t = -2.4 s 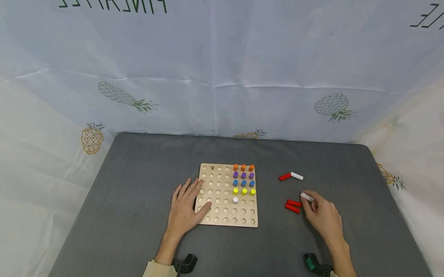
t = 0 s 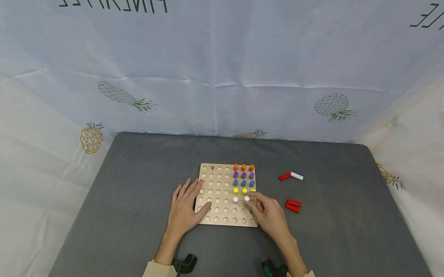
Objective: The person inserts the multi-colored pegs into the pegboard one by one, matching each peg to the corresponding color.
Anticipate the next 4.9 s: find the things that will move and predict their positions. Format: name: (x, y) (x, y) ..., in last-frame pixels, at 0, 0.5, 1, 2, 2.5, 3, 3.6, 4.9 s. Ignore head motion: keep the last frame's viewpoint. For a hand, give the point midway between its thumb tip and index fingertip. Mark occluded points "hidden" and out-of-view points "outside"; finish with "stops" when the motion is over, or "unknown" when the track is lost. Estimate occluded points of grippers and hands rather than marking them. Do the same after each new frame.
right hand: (244, 203) (242, 204) (242, 205) (242, 204) (257, 196) (279, 184) (294, 178) (296, 179)

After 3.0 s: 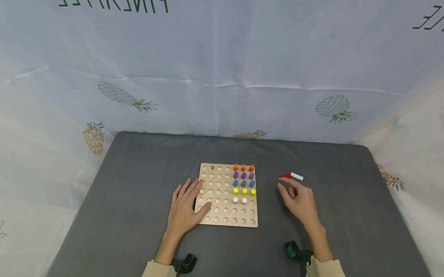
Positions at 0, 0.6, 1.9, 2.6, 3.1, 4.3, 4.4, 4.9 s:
white peg: (297, 176) (297, 177) (298, 180) (294, 179) (288, 181) (262, 196) (258, 198) (255, 200)
right hand: (280, 185) (294, 178) (296, 180) (295, 181) (287, 185) (260, 200) (255, 203) (253, 205)

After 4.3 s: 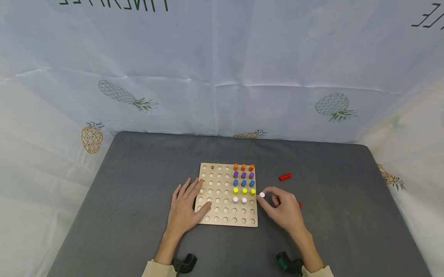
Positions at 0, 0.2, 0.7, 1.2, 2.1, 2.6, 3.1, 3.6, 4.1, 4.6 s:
white peg: (262, 195) (258, 198) (255, 199) stops
right hand: (260, 199) (255, 202) (253, 204) (252, 204) (252, 205) (276, 191) (283, 183) stops

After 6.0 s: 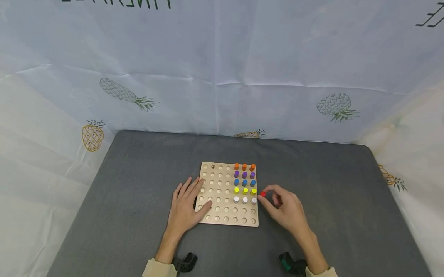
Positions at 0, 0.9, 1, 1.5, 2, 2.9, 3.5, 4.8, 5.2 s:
red peg: (263, 194) (243, 203) (240, 205) (236, 209) stops
right hand: (262, 199) (241, 209) (239, 211) (234, 216) (233, 215) (236, 213) (261, 210) (288, 210) (287, 209)

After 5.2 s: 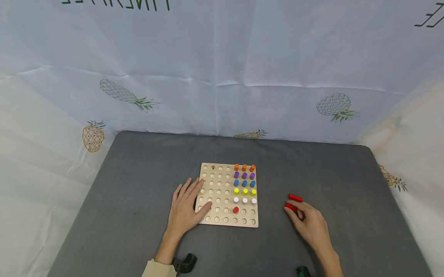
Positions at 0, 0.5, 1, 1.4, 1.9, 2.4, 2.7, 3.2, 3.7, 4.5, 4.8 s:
red peg: (291, 207) (287, 208) (274, 208) (265, 209) (248, 210) stops
right hand: (287, 210) (283, 210) (273, 213) (264, 215) (247, 216) (243, 215) (243, 216) (244, 216) (266, 207) (291, 201) (291, 200)

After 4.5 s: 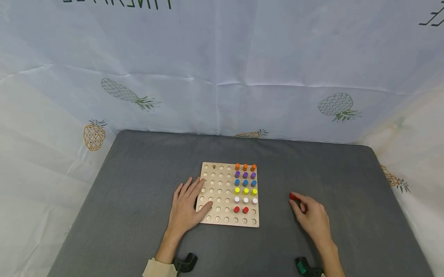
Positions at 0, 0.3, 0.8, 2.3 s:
red peg: (294, 198) (294, 198) (295, 199) (259, 209)
right hand: (292, 201) (293, 200) (293, 201) (258, 213)

